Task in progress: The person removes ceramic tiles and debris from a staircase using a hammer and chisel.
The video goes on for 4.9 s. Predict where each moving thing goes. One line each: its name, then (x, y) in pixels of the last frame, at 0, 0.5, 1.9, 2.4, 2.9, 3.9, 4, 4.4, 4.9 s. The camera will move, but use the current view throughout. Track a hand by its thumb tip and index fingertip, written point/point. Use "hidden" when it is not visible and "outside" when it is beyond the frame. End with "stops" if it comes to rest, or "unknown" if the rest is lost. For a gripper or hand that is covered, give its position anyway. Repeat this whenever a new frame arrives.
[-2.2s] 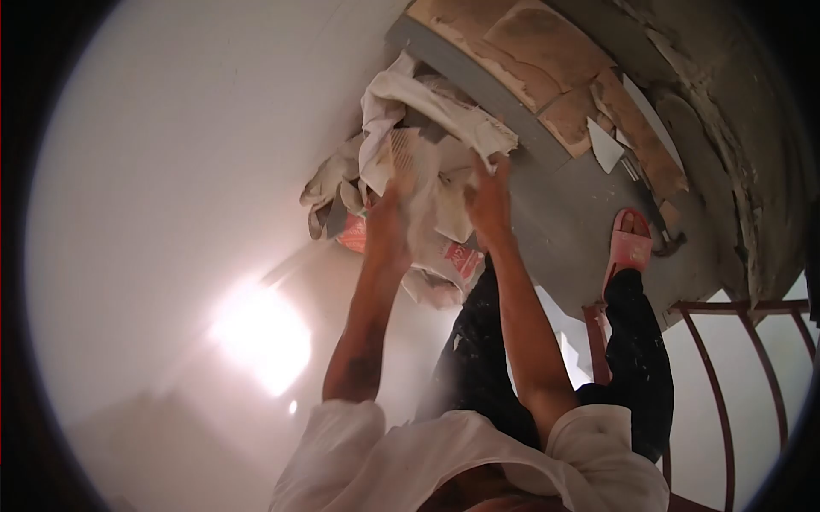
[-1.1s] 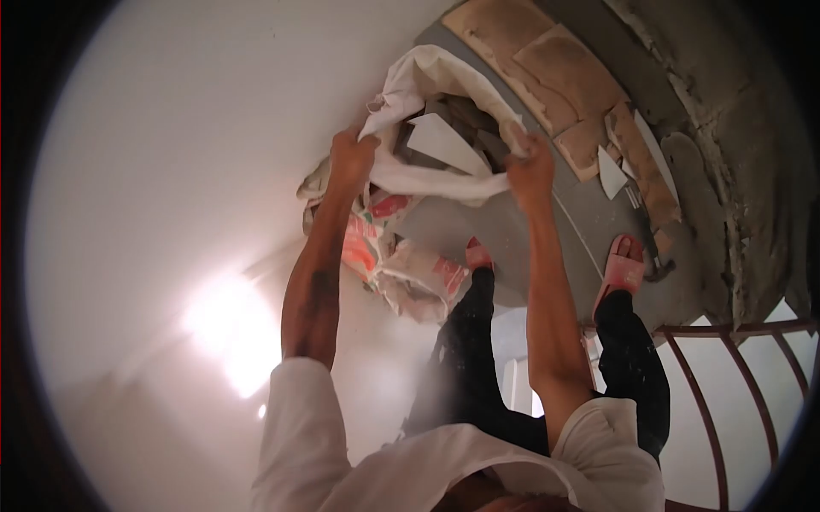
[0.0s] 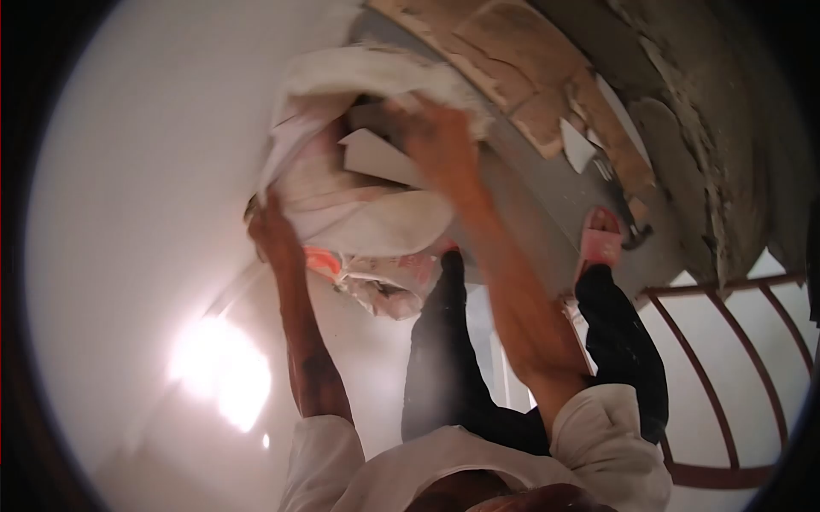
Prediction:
black-handled claw hammer: (619, 202) (619, 202) (577, 180) (588, 170) (598, 179) (524, 75) (520, 74) (539, 68) (511, 195)
long tan tile piece: (609, 128) (609, 128) (622, 137) (610, 132) (617, 129) (607, 140) (607, 142) (608, 146) (550, 64)
left hand: (273, 191)/(276, 186) (356, 171)/(316, 149) (576, 204)/(554, 197) (589, 194)/(565, 191) (598, 201)/(573, 206) (545, 110)/(527, 120) (536, 103)/(517, 117) (553, 110)/(540, 129) (529, 238)/(521, 250)
right hand: (398, 112)/(405, 105) (502, 103)/(513, 92) (660, 202)/(658, 199) (639, 191)/(651, 185) (640, 185)/(661, 174) (602, 183)/(615, 160) (604, 188)/(617, 167) (611, 181)/(635, 151) (583, 127)/(618, 88)

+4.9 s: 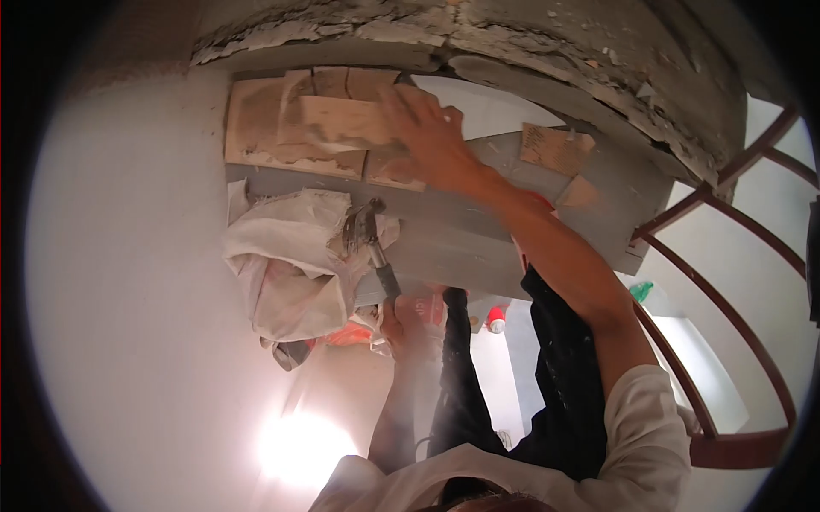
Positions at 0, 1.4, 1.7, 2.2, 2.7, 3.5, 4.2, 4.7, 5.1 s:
black-handled claw hammer: (381, 262) (515, 199) (510, 207) (427, 252) (403, 251) (397, 221) outside outside outside
long tan tile piece: (346, 120) (319, 120) (319, 120) (319, 120) (319, 120) hidden hidden hidden hidden
narrow white tile shard: hidden (454, 91) (454, 91) (454, 91) (454, 91) (454, 91) (454, 91) (454, 91) (473, 97)
small tan tile fragment: hidden (579, 148) (601, 180) (582, 182) (372, 118) hidden hidden hidden hidden
left hand: (403, 296)/(413, 304) (511, 225)/(491, 224) (507, 238)/(485, 236) (435, 281)/(421, 288) (423, 279)/(422, 295) (409, 252)/(408, 257) outside (500, 143)/(501, 111) (444, 111)/(444, 86)
right hand: (387, 166)/(388, 99) (577, 163)/(601, 146) (584, 175)/(612, 170) (563, 183)/(592, 166) (434, 168)/(438, 112) (524, 188)/(540, 152) (564, 160)/(609, 151) (538, 154)/(563, 122) (528, 162)/(549, 122)

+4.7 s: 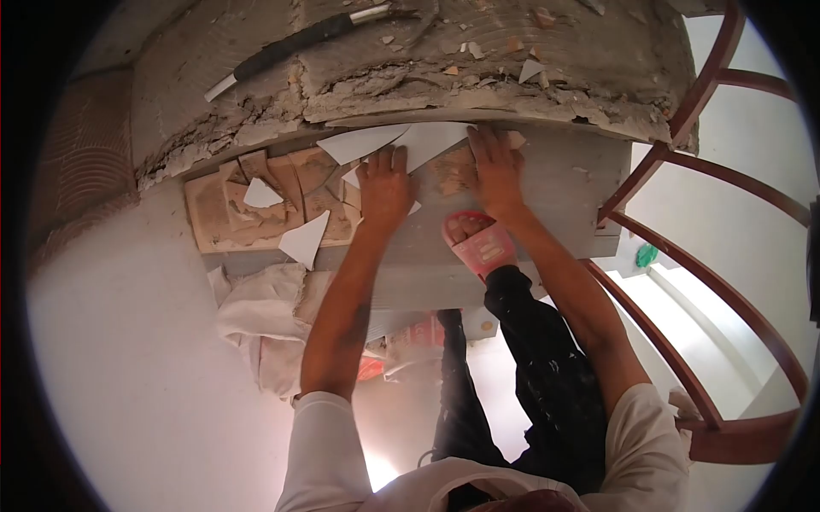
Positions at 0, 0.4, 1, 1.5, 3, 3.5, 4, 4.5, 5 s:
small triangular white tile shard: (411, 207) (411, 207) (411, 207) (403, 204) (408, 188) (324, 372) hidden hidden hidden
large white tile shard: (432, 141) (422, 152) (431, 149) (426, 172) (478, 150) (494, 149) (496, 152) (256, 364) (272, 321)
narrow white tile shard: (359, 141) (378, 138) (382, 174) hidden hidden hidden hidden hidden hidden
left hand: (414, 178)/(401, 147) (354, 164)/(348, 140) (375, 208)/(360, 189) (401, 225)/(382, 193) (390, 207)/(375, 177) (354, 379)/(341, 363) (273, 325)/(278, 324) (287, 389)/(278, 401) (295, 407)/(290, 403)
right hand: (460, 172)/(475, 130) (449, 186)/(459, 137) (447, 185)/(456, 161) (452, 203)/(451, 153) (473, 178)/(528, 157) (475, 175)/(507, 148) (483, 186)/(499, 159) (269, 401)/(253, 350) (272, 349)/(271, 314)

